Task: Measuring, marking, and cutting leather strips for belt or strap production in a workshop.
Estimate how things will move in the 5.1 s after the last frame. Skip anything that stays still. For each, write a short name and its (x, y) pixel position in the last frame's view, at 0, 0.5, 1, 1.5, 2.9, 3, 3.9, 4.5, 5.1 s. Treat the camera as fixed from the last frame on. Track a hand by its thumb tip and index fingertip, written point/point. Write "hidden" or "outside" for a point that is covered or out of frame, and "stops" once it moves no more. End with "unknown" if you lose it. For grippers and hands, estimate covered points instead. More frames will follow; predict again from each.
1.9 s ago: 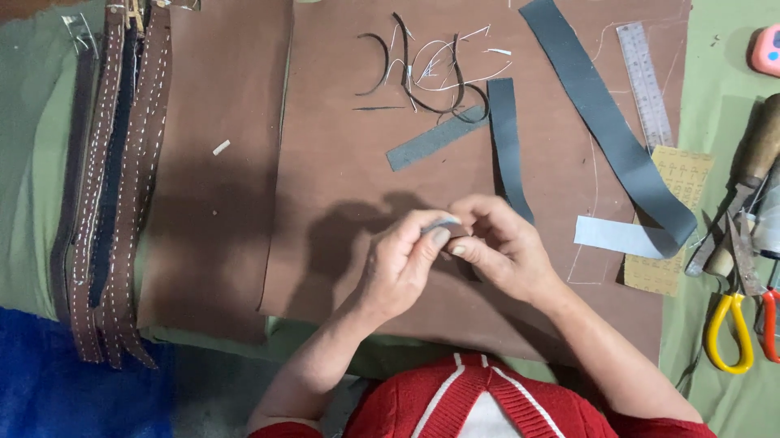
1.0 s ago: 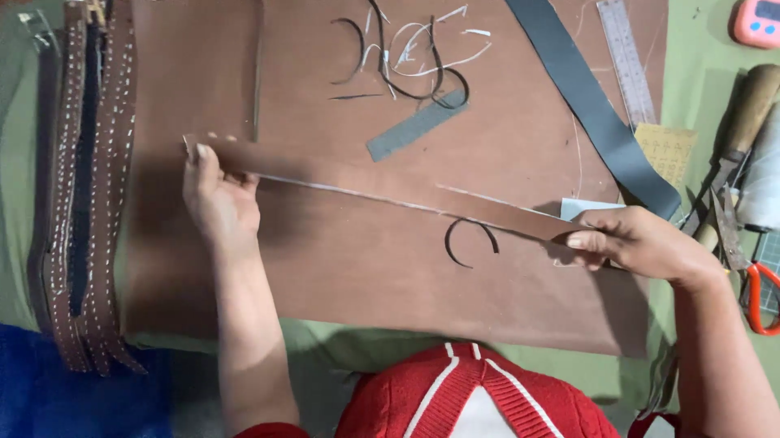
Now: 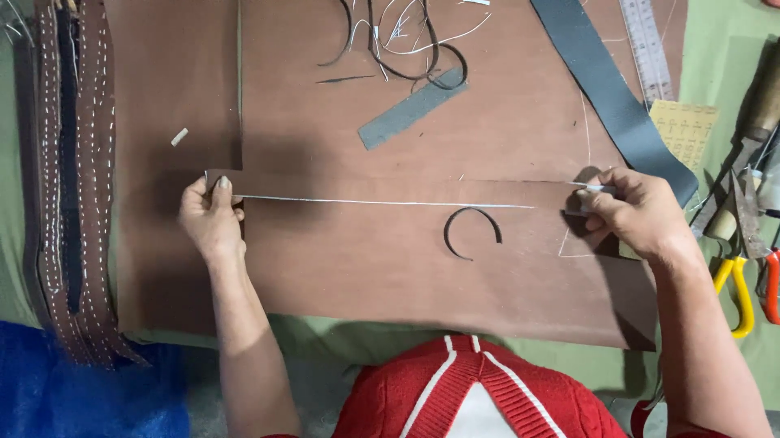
long brown leather strip: (402, 191) (448, 181) (446, 183) (447, 184) (444, 188) (443, 189) (439, 183) (445, 180) (419, 187)
long dark grey leather strip: (609, 103) (616, 96) (629, 112) stops
left hand: (224, 181)/(215, 177) (258, 176)/(247, 170) (265, 179)/(258, 174) (267, 178)/(259, 171) (269, 190)/(268, 173) (267, 188)/(264, 171) (444, 211)/(446, 195) (481, 198)/(486, 191) (592, 201)/(578, 183)
right hand: (582, 196)/(586, 198) (637, 186)/(636, 182) (630, 188)/(627, 188) (631, 190)/(625, 188) (631, 192)/(619, 177) (628, 193)/(618, 182) (611, 220)/(609, 200) (717, 240)/(721, 228) (739, 311)/(764, 278)

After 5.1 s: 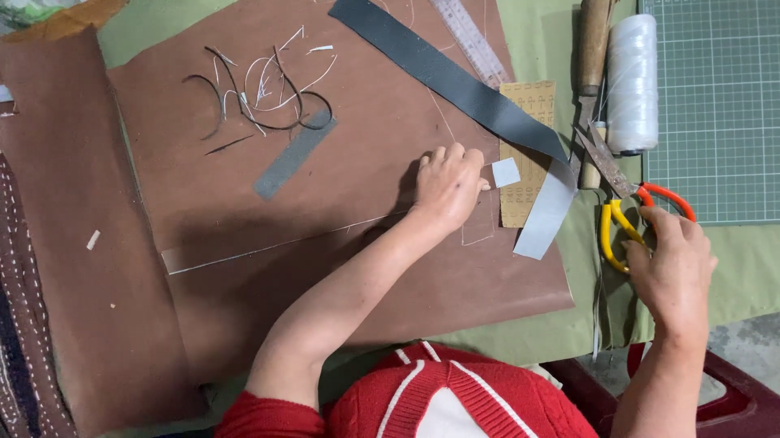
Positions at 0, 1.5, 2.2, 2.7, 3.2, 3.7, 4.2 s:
long brown leather strip: (331, 218) (333, 227) (329, 235) stops
scissors with yellow and orange handles: (626, 195) (535, 269) (521, 262) stops
left hand: (487, 185)/(468, 173) (492, 186)/(487, 178) (492, 200)/(488, 193) (494, 205)/(488, 194) stops
right hand: (634, 247)/(645, 210) (531, 317)/(526, 269) (521, 296)/(508, 259) stops

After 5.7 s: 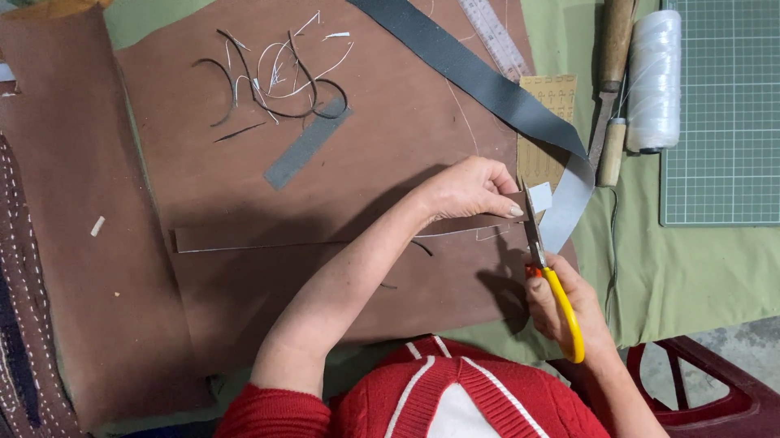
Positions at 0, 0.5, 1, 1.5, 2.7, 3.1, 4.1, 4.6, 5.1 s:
long brown leather strip: (349, 231) (352, 227) (353, 225) (354, 224) (407, 192) (406, 170) (422, 171) (385, 182) (385, 182)
scissors with yellow and orange handles: (541, 260) (659, 238) (688, 230) stops
short grey leather strip: (306, 144) (306, 144) (306, 144) (306, 144) (306, 144) (306, 144) (306, 144) (310, 120) (272, 74)
bunch of thin leather trimmings: (273, 74) (273, 74) (273, 74) (273, 74) (273, 74) (273, 74) (273, 74) (273, 74) (264, 38)
left hand: (518, 214)/(510, 201) (518, 208)/(512, 196) (517, 199)/(511, 187) (517, 187)/(514, 173) (401, 213)/(397, 186) (294, 197)/(285, 190) (221, 191)/(212, 191) (290, 149)/(288, 138) (258, 98)/(255, 94)
right hand: (533, 281)/(521, 264) (626, 263)/(658, 232) (573, 214)/(570, 204) (527, 199)/(532, 181) (564, 125)/(560, 139) (563, 124)/(561, 137) (574, 118)/(576, 130) (441, 118)/(427, 79) (290, 77)/(277, 55)

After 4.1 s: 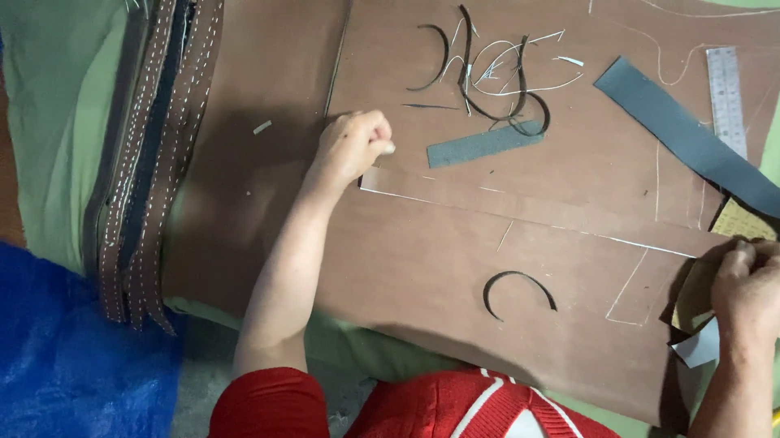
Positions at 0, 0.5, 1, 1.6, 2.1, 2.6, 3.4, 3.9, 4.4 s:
short grey leather strip: (484, 144) (497, 125) (484, 68) (479, 75) stops
bunch of thin leather trimmings: (490, 71) (490, 71) (500, 33) (486, 49) stops
left hand: (393, 152)/(386, 149) (463, 142)/(471, 133) (461, 84)/(464, 79) (487, 250)/(500, 251) (510, 307)/(510, 298) (489, 295)/(490, 292) (492, 290)/(490, 290) (424, 244)/(427, 235) (371, 178)/(356, 172)
right hand: (746, 244)/(739, 256) (645, 188)/(657, 146) (504, 78)/(507, 54) (496, 148)/(506, 152) (741, 165)/(737, 166) outside outside unknown

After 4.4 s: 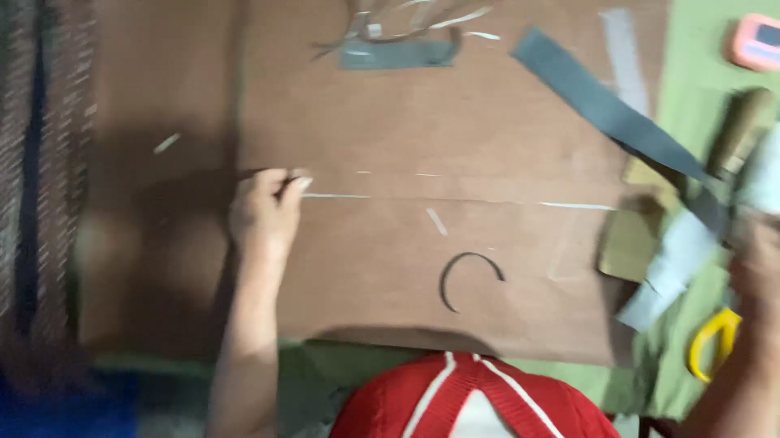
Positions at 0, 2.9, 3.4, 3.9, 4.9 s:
long brown leather strip: (475, 189) (511, 214) (513, 214) (534, 219) (527, 219)
left hand: (302, 181)/(285, 177) (350, 187)/(348, 185) (349, 189)/(346, 191) (401, 230)/(400, 189) (396, 237)/(388, 213)

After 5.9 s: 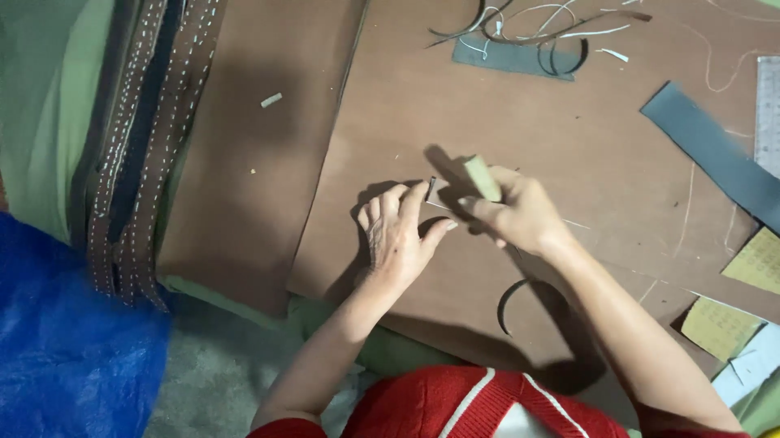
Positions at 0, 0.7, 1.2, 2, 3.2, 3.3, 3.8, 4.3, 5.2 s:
long brown leather strip: (597, 247) (594, 247) (597, 248) (606, 251) (608, 254) (609, 255) (600, 254) (510, 215) (482, 205)
awl with pale wooden handle: (483, 180) (463, 180) (494, 161) (540, 149) outside outside outside (736, 285) (734, 311)
long dark grey leather strip: (741, 178) (741, 178) (741, 178) (741, 178) (741, 178) (741, 178) (741, 178) (747, 218) (751, 218)
left hand: (451, 226)/(426, 185) (451, 226)/(428, 188) (449, 225)/(437, 192) (450, 225)/(439, 194) (443, 194)/(430, 181) (444, 195)/(432, 183) (438, 192)/(429, 189) (356, 154)/(350, 149) (343, 151)/(332, 112)
right hand: (469, 207)/(465, 189) (449, 205)/(446, 193) (469, 175)/(470, 176) (517, 135)/(513, 153) outside outside outside (711, 284)/(724, 304) (692, 318)/(727, 308)

